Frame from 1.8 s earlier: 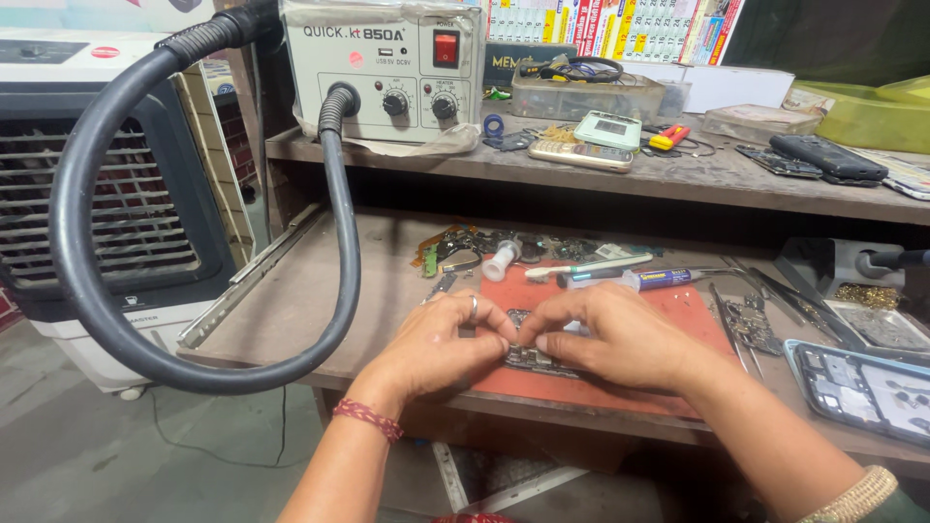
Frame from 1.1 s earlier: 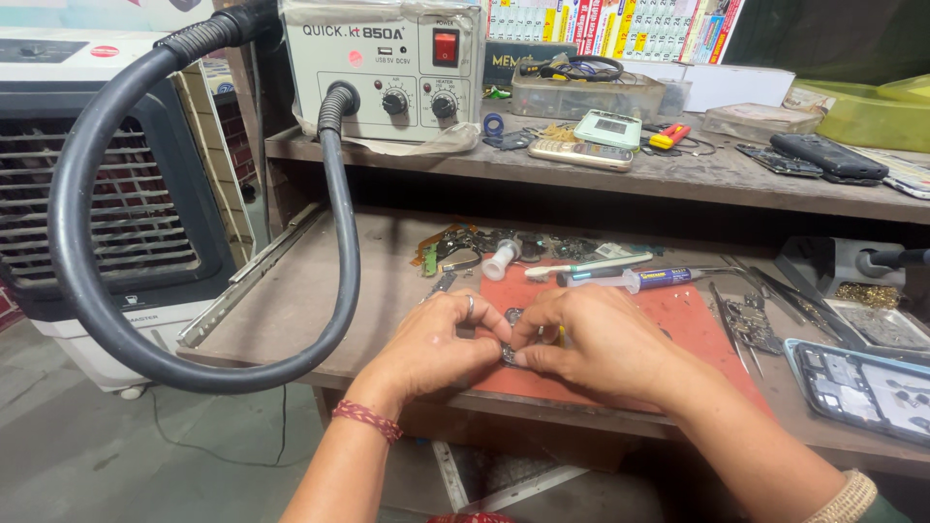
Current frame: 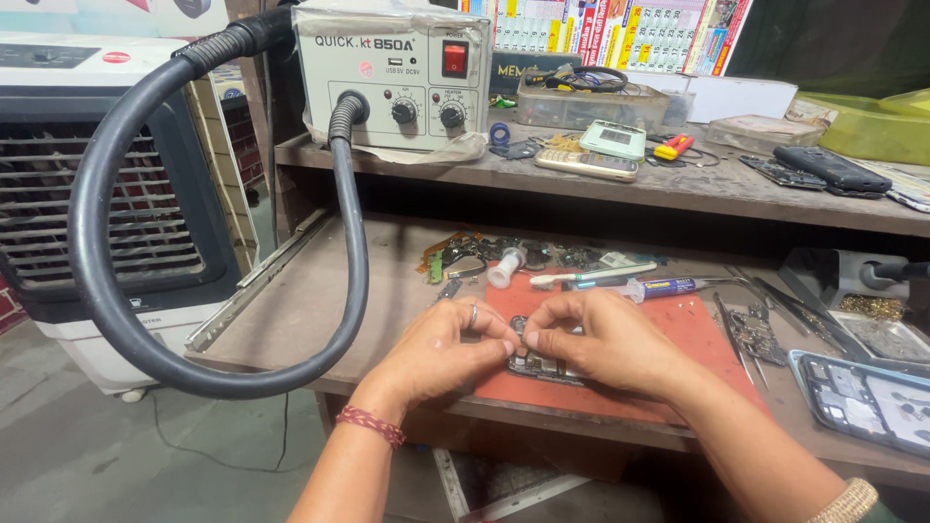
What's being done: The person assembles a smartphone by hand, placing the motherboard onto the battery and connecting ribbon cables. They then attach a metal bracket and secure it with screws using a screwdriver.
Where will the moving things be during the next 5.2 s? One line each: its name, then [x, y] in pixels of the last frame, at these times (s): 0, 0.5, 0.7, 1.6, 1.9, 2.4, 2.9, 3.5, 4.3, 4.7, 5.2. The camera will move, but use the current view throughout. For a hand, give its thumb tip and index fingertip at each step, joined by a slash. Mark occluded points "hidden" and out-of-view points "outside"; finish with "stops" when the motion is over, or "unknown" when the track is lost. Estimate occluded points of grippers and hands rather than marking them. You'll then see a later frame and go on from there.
left hand: [507, 349]/[507, 347] [505, 354]/[506, 344] [504, 353]/[505, 347] [505, 353]/[504, 349] [506, 354]/[504, 350] [507, 352]/[506, 350] [513, 368]/[506, 351] [515, 366]/[510, 353] [512, 364]/[511, 353] [513, 364]/[515, 350] [509, 346]/[512, 341]
right hand: [531, 341]/[533, 342] [533, 350]/[530, 334] [533, 360]/[531, 345] [532, 362]/[527, 346] [534, 361]/[524, 346] [534, 360]/[528, 350] stops

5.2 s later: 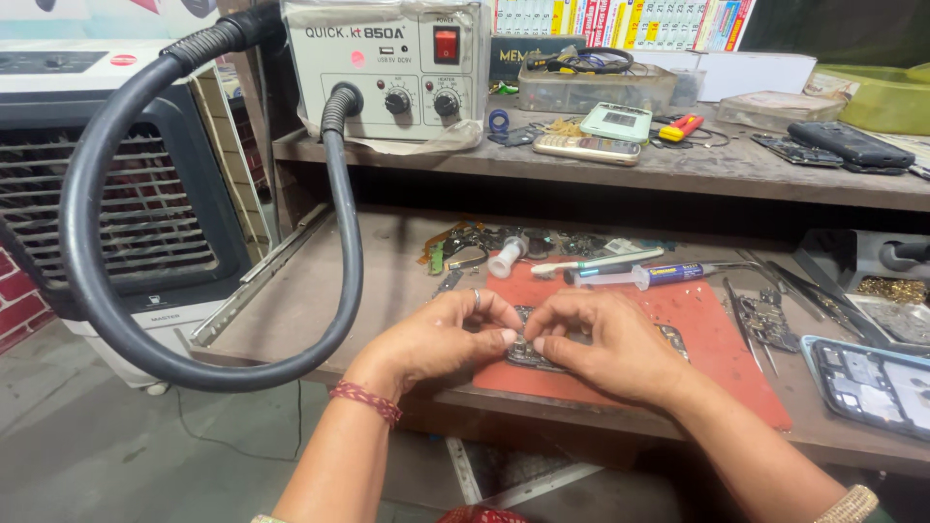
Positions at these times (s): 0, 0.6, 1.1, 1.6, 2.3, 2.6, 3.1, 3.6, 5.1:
left hand: [510, 340]/[513, 335] [506, 348]/[515, 334] [508, 349]/[519, 334] [507, 350]/[515, 327] [503, 350]/[515, 328] [505, 348]/[517, 330] [510, 351]/[517, 333] [512, 355]/[518, 332] [503, 365]/[509, 355]
right hand: [540, 349]/[534, 342] [540, 360]/[523, 356] [539, 357]/[526, 356] [538, 345]/[525, 338] [534, 357]/[521, 350] [528, 350]/[521, 348] [530, 339]/[530, 348] [525, 339]/[526, 346] [521, 342]/[519, 346]

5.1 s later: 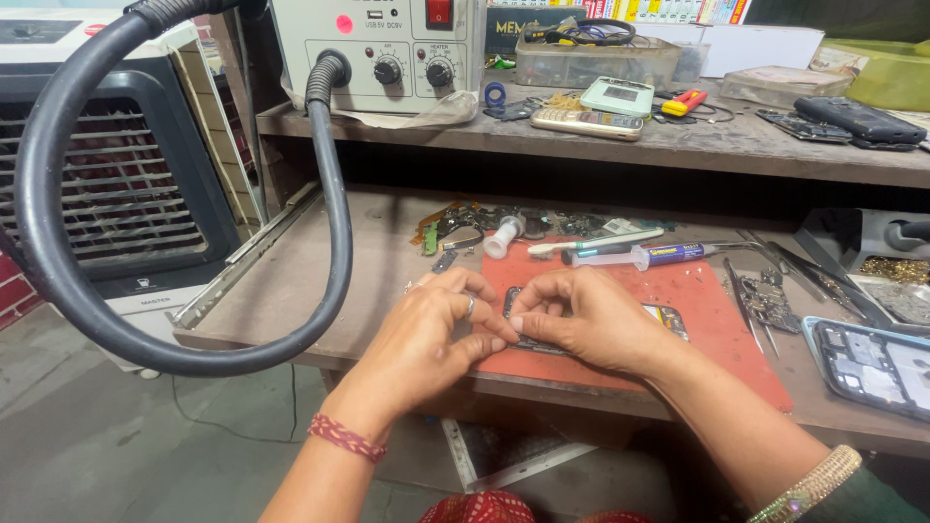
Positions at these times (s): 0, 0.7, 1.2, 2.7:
left hand: [501, 348]/[507, 337] [481, 351]/[512, 336] stops
right hand: [520, 324]/[517, 328] [522, 314]/[526, 313] [519, 330]/[530, 312] [528, 312]/[533, 305]

